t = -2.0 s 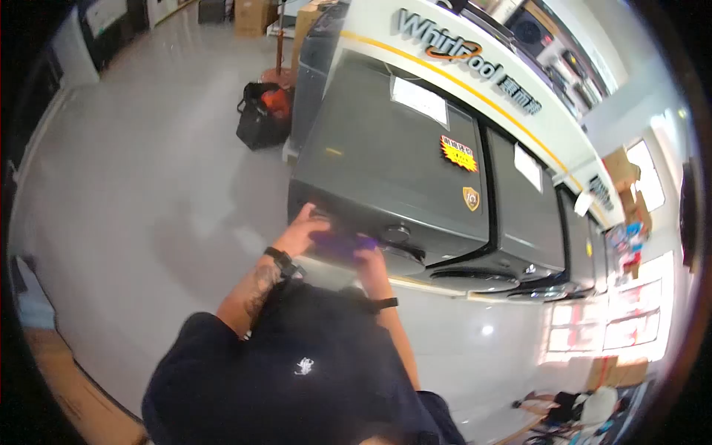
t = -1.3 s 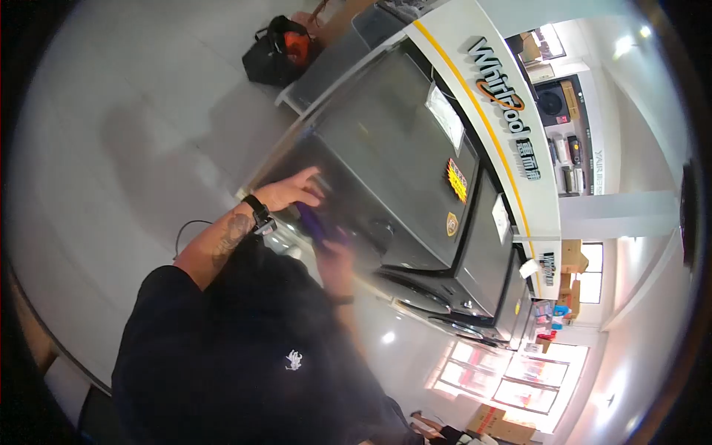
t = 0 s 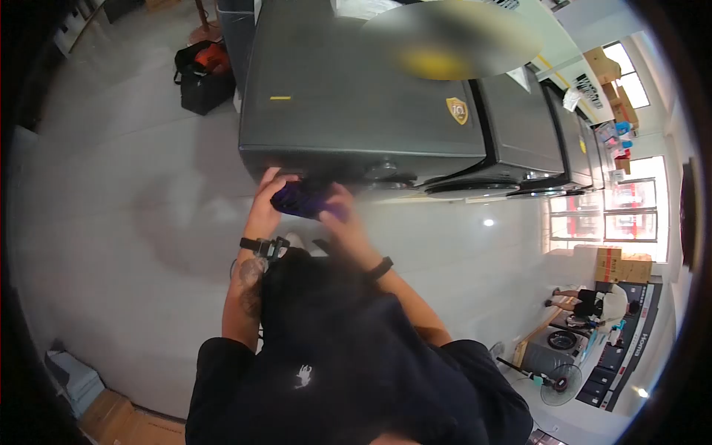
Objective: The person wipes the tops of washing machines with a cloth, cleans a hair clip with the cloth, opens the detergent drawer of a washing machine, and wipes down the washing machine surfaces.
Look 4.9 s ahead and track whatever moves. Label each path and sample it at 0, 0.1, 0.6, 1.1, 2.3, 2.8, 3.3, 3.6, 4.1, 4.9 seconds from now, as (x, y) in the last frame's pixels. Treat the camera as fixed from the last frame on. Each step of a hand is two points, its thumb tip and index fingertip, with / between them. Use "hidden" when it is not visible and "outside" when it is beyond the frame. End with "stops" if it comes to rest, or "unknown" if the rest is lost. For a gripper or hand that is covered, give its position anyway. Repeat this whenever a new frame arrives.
purple cloth: (307, 201) (303, 202) (317, 204) (312, 233) (343, 205) (340, 210) (336, 217) (346, 221) stops
black hair clip: (303, 198) (296, 199) (314, 201) (308, 230) (337, 203) (335, 201) (337, 209) (344, 212) (339, 212) (334, 216)
detergent drawer: (305, 172) (305, 172) (308, 174) (292, 177) (290, 197) stops
left hand: (280, 183)/(284, 169) (272, 173)/(282, 166) (277, 163)/(286, 167) (276, 201)/(292, 206) (319, 231)/(300, 212) (314, 227)/(301, 220) (280, 201)/(287, 181) (278, 177)/(283, 162) stops
right hand: (319, 217)/(329, 202) (315, 217)/(324, 205) (326, 217)/(335, 211) (323, 239)/(331, 230) (357, 204)/(359, 199) (343, 228)/(348, 199) (345, 234)/(351, 206) (353, 238)/(362, 206) (351, 237)/(355, 205) (348, 237)/(357, 210)

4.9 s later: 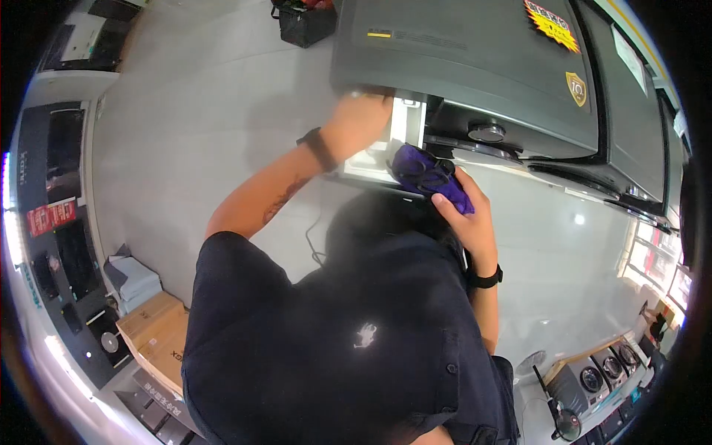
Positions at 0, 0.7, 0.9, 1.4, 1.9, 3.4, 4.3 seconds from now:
purple cloth: (434, 180) (431, 178) (431, 179) (430, 178) (430, 176) (430, 180) (361, 166)
black hair clip: (426, 171) (425, 172) (428, 172) (428, 171) (425, 167) (424, 170) (341, 162)
detergent drawer: (385, 145) (385, 145) (385, 145) (385, 145) (385, 145) (385, 145) (385, 128)
left hand: (377, 116)/(383, 106) (360, 119)/(360, 107) (362, 111)/(362, 102) (360, 111)/(356, 103) (361, 109)/(356, 103) (360, 106)/(358, 109) (354, 201)/(352, 193)
right hand: (435, 198)/(452, 170) (432, 196)/(447, 169) (431, 198)/(449, 169) (431, 199)/(451, 168) (432, 195)/(448, 166) (428, 197)/(448, 166) (368, 186)/(367, 148)

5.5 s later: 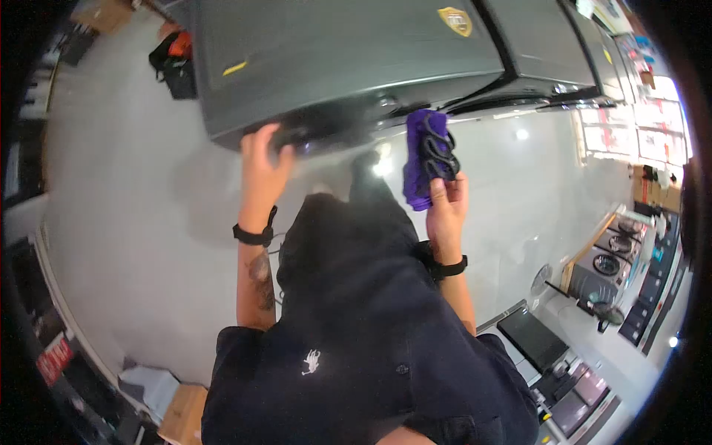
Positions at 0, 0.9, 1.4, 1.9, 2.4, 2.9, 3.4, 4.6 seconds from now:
purple cloth: (426, 159) (437, 98) (467, 46) (479, 64) (371, 56) (390, 56) (266, 64) (357, 31)
black hair clip: (437, 148) (435, 103) (520, 80) (542, 25) stops
left hand: (285, 149)/(272, 127) (441, 113)/(423, 76) (464, 42)/(458, 33) (478, 64)/(466, 52) (352, 58)/(342, 30) (372, 92)/(378, 51) (262, 99)/(249, 65) (365, 57)/(336, 38)
right hand: (434, 179)/(442, 162) (474, 116)/(475, 114) (542, 83)/(530, 86) (540, 48)/(530, 41) (387, 68)/(390, 49) (398, 69)/(408, 48) (277, 69)/(279, 48) (386, 58)/(360, 33)

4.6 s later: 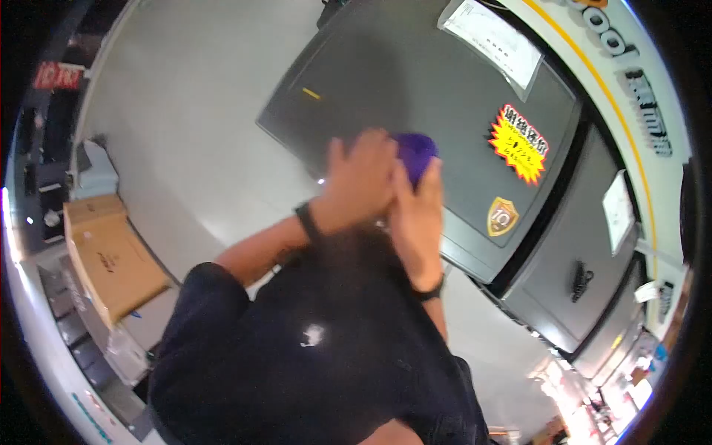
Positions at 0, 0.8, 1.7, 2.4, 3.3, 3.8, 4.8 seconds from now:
purple cloth: (407, 156) (359, 114) (353, 110) (325, 96) (397, 118) (512, 225) (326, 89)
left hand: (391, 179)/(390, 145) (334, 151)/(341, 113) (310, 134)/(333, 114) (282, 123)/(303, 101) (354, 168)/(385, 129) (468, 251)/(505, 233) (284, 115)/(301, 89)
right hand: (402, 195)/(403, 161) (359, 141)/(374, 106) (347, 139)/(365, 114) (309, 122)/(327, 109) (386, 137)/(399, 133) (503, 243)/(517, 241) (297, 107)/(313, 84)

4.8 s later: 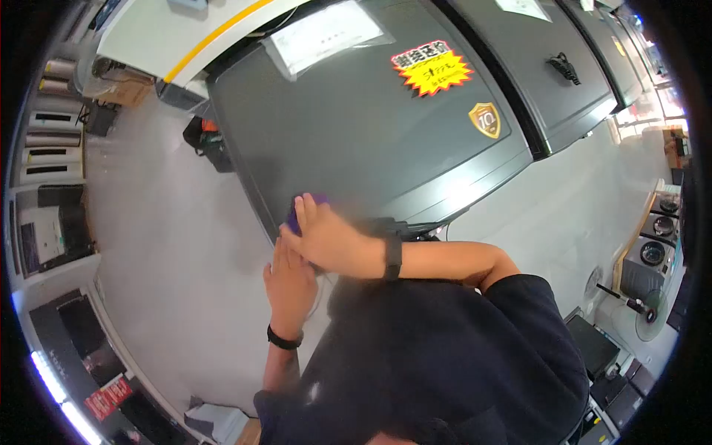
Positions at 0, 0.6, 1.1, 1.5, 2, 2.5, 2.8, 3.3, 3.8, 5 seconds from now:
purple cloth: (303, 212) (378, 146) (481, 98) (468, 99) (366, 144) (280, 192) (318, 195) (268, 144) (230, 78) (314, 196)
left hand: (305, 259)/(290, 233) (361, 191)/(367, 159) (471, 132)/(469, 105) (459, 136)/(459, 109) (354, 181)/(352, 150) (267, 218)/(270, 190) (319, 229)/(315, 203) (275, 165)/(273, 150) (232, 92)/(238, 79) (321, 209)/(323, 186)
right hand: (305, 246)/(293, 221) (389, 172)/(381, 150) (479, 114)/(478, 98) (469, 116)/(467, 95) (375, 165)/(373, 142) (302, 204)/(282, 178) (339, 218)/(321, 190) (313, 187)/(306, 181) (245, 110)/(246, 108) (337, 216)/(336, 191)

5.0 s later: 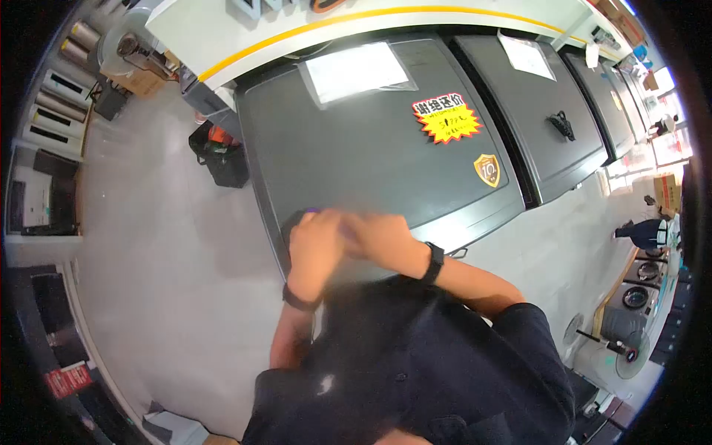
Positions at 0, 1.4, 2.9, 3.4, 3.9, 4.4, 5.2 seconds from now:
purple cloth: (329, 220) (380, 205) (390, 170) (400, 174) (433, 199) (395, 135) (403, 173)
left hand: (334, 234)/(339, 212) (381, 267)/(381, 236) (382, 221)/(377, 189) (394, 210)/(383, 197) (433, 234)/(424, 230) (404, 181)/(397, 167) (429, 218)/(416, 207)
right hand: (348, 241)/(350, 219) (388, 240)/(380, 211) (383, 202)/(384, 176) (397, 216)/(391, 188) (434, 236)/(430, 223) (403, 158)/(397, 144) (417, 195)/(413, 182)

